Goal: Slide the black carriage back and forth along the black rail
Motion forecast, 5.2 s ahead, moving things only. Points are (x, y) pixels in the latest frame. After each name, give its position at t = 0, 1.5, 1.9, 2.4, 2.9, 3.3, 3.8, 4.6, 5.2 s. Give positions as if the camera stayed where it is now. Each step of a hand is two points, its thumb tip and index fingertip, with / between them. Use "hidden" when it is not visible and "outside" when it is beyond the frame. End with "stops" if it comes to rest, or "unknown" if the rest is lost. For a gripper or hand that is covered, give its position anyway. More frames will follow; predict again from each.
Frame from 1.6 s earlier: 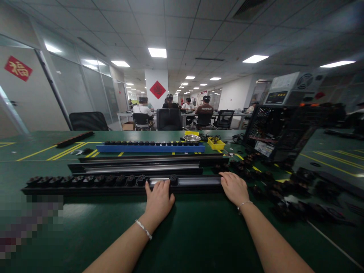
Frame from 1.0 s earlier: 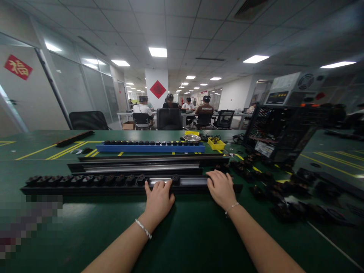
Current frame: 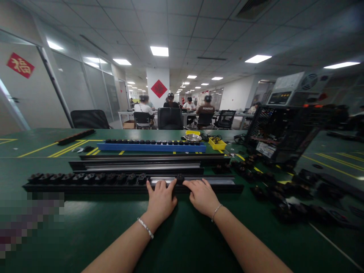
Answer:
black carriage block: (180, 178) (187, 179) (188, 178) (189, 179) (191, 179) (192, 179) stops
right hand: (192, 193)/(182, 184) (198, 189)/(190, 185) (200, 188)/(191, 185) (201, 188)/(193, 186) (202, 189)/(194, 186) (203, 189)/(195, 186) (204, 188)/(196, 186) stops

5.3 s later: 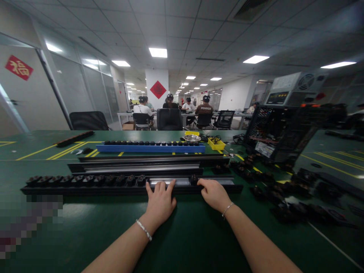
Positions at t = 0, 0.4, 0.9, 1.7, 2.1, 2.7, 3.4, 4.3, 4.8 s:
black carriage block: (193, 180) (194, 180) (195, 180) (196, 180) (198, 179) (201, 180) (208, 178) (212, 179) (217, 179)
right hand: (205, 189)/(197, 187) (205, 189)/(198, 187) (206, 188)/(199, 187) (207, 188)/(200, 187) (209, 187)/(203, 187) (212, 187)/(206, 187) (208, 179)/(208, 174) (208, 179)/(209, 177) (213, 179)/(213, 177)

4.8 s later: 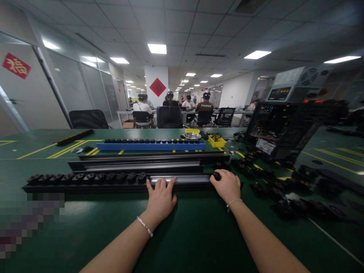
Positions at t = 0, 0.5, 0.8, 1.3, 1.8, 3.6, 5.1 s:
black carriage block: (217, 176) (220, 176) (223, 175) (228, 175) (231, 175) (251, 175) hidden
black carriage block: (142, 177) (142, 177) (142, 177) (142, 177) (142, 177) (142, 177) (150, 175)
left hand: (174, 194)/(175, 178) (174, 194)/(175, 178) (174, 194)/(175, 178) (174, 194)/(175, 178) (174, 194)/(175, 178) (174, 195)/(175, 179) (159, 184)/(156, 173)
right hand: (214, 176)/(214, 174) (217, 176)/(217, 174) (219, 176)/(220, 173) (223, 176)/(224, 173) (226, 175)/(227, 172) (245, 174)/(245, 169) (208, 178)/(205, 173)

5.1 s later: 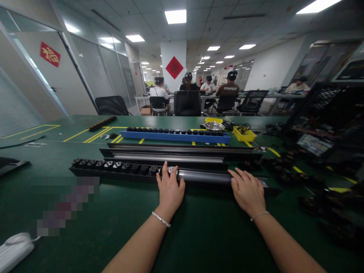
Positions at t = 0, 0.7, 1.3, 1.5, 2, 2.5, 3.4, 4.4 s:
black carriage block: (172, 171) (173, 171) (176, 171) (177, 171) (178, 171) (180, 172) (185, 173) (190, 174)
left hand: (180, 179)/(177, 167) (182, 184)/(181, 171) (181, 186)/(184, 172) (182, 186)/(184, 172) (183, 186)/(185, 170) (184, 184)/(176, 166) (184, 186)/(182, 170) (186, 187)/(185, 170)
right hand: (234, 178)/(230, 171) (231, 184)/(228, 179) (230, 184)/(227, 180) (229, 185)/(226, 179) (227, 191)/(224, 177) stops

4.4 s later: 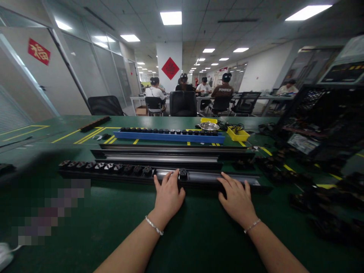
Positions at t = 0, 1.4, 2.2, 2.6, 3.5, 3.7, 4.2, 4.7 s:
black carriage block: (184, 174) (188, 174) (191, 175) (193, 175) (195, 175) (196, 175) (197, 176) (200, 175)
left hand: (180, 187)/(179, 170) (185, 191)/(185, 171) (188, 192)/(188, 172) (189, 192)/(190, 173) (191, 194)/(192, 172) stops
right hand: (222, 191)/(218, 180) (222, 191)/(218, 180) (209, 194)/(202, 178) (207, 195)/(198, 180) (208, 194)/(200, 181) (209, 194)/(201, 181) (210, 192)/(202, 181) (214, 192)/(204, 181)

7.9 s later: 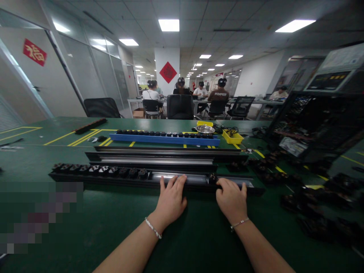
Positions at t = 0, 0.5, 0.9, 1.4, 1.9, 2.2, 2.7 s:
black carriage block: (213, 179) (216, 180) (218, 180) (218, 178) (219, 179) (221, 179) (226, 179)
right hand: (222, 189)/(216, 186) (226, 188)/(220, 187) (228, 188)/(222, 186) (218, 192)/(209, 179) (219, 190)/(211, 180) (220, 190)/(212, 180) (223, 188)/(217, 181)

